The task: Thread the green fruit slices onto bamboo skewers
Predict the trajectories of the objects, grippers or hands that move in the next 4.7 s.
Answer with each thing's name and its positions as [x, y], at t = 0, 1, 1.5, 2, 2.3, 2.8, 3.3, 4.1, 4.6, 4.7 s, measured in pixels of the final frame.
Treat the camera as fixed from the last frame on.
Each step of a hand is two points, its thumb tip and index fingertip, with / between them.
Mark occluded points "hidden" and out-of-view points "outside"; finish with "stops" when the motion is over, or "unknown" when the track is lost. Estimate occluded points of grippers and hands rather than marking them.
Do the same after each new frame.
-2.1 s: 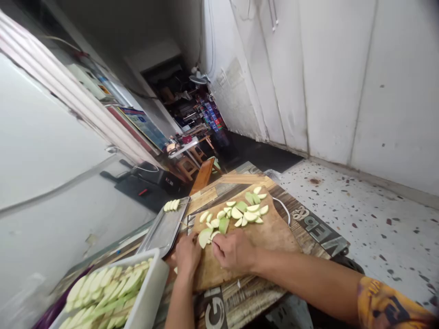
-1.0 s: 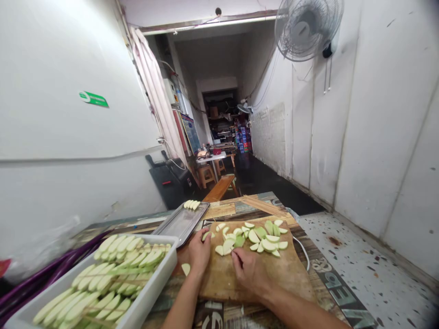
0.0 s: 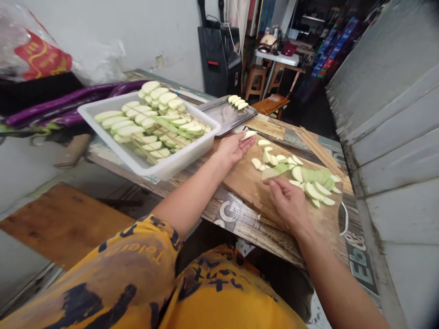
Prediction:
green fruit slice: [249, 134] [249, 134] [249, 134] [249, 134] [250, 135] [254, 137] [252, 138] [255, 138] [261, 143] [262, 144]
left hand: [245, 133]/[247, 131] [245, 132]/[247, 130] [245, 132]/[246, 130] [247, 132]/[247, 130] [248, 134]/[246, 132] [251, 136]/[248, 134] [250, 134]/[249, 134] [253, 135]/[252, 135] [258, 139]/[260, 139] [259, 139]/[261, 140]

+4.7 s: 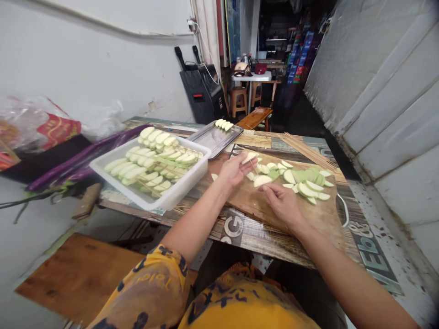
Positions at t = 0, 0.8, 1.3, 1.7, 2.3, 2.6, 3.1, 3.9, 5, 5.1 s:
bamboo skewer with green fruit slice: [262, 180] [264, 179] [261, 179] [281, 171] [277, 173] [275, 174] [258, 186] [278, 172] [256, 186] [256, 187]
green fruit slice: [250, 157] [252, 153] [241, 146] [222, 164] [198, 186] stops
green fruit slice: hidden hidden [250, 176] [250, 176] [250, 176] [243, 166] [237, 155] [206, 198] hidden hidden
green fruit slice: hidden hidden hidden hidden hidden hidden hidden [263, 169] [233, 152] [234, 152]
left hand: [247, 153]/[248, 154] [245, 147]/[251, 152] [236, 145]/[239, 145] [216, 180]/[224, 177] [246, 182]/[250, 172] [248, 174]/[246, 170] [237, 155]/[237, 156] [258, 178]/[258, 174] [231, 152]/[232, 152] [232, 152]/[232, 152]
right hand: [264, 187]/[259, 191] [267, 187]/[261, 185] [265, 189]/[258, 191] [281, 176]/[278, 181] [276, 178]/[273, 183] [275, 179]/[270, 184] [262, 192]/[256, 196] [278, 180]/[271, 181] [260, 194]/[256, 196] [260, 194]/[255, 197]

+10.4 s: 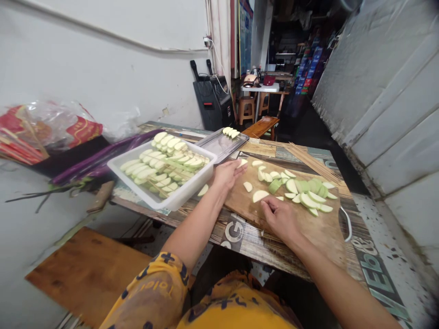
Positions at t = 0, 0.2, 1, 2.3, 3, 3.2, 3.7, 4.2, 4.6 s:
bamboo skewer with green fruit slice: [259, 196] [260, 196] [260, 196] [276, 182] [287, 179] [287, 179] [274, 184] [263, 191] [261, 192]
green fruit slice: [242, 163] [243, 163] [244, 166] [275, 173] [286, 170] [286, 170] [272, 176] [258, 183] [257, 185]
green fruit slice: hidden hidden hidden hidden [263, 176] [263, 176] [255, 163] [242, 160] [241, 157]
left hand: [241, 160]/[239, 162] [243, 161]/[240, 162] [244, 163]/[243, 163] [255, 167]/[255, 170] [255, 188]/[252, 183] [266, 186]/[259, 177] [258, 174]/[257, 160] [243, 161]/[241, 154] [239, 160]/[237, 155]
right hand: [263, 202]/[260, 208] [263, 202]/[260, 209] [262, 203]/[260, 208] [277, 191]/[273, 195] [285, 186]/[280, 190] [286, 186]/[280, 189] [277, 191]/[270, 196] [267, 199]/[262, 200] [265, 200]/[261, 202]

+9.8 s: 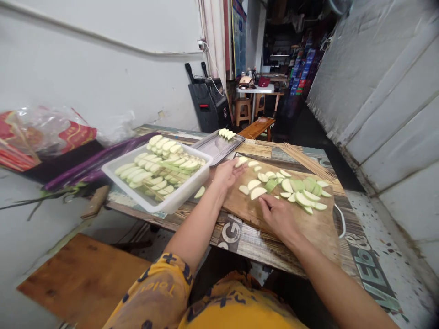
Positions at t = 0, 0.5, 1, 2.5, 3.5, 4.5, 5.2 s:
bamboo skewer with green fruit slice: [257, 192] [257, 194] [258, 193] [295, 172] [278, 179] [285, 176] [267, 185]
green fruit slice: [253, 184] [252, 186] [254, 185] [294, 163] [276, 170] [284, 167] [263, 177]
green fruit slice: [241, 161] [241, 163] [247, 167] [294, 154] [274, 162] [284, 159] [260, 169]
green fruit slice: hidden hidden hidden [255, 179] [242, 172] hidden [245, 156]
left hand: [240, 158]/[240, 160] [241, 160]/[240, 161] [247, 163]/[247, 164] [255, 186]/[261, 176] [241, 172]/[244, 168] [254, 166]/[253, 161] [247, 155]/[246, 154]
right hand: [262, 200]/[257, 203] [261, 201]/[257, 205] [262, 200]/[258, 202] [293, 180]/[287, 182] [278, 188]/[273, 189] [286, 183]/[279, 184] [270, 193]/[264, 193]

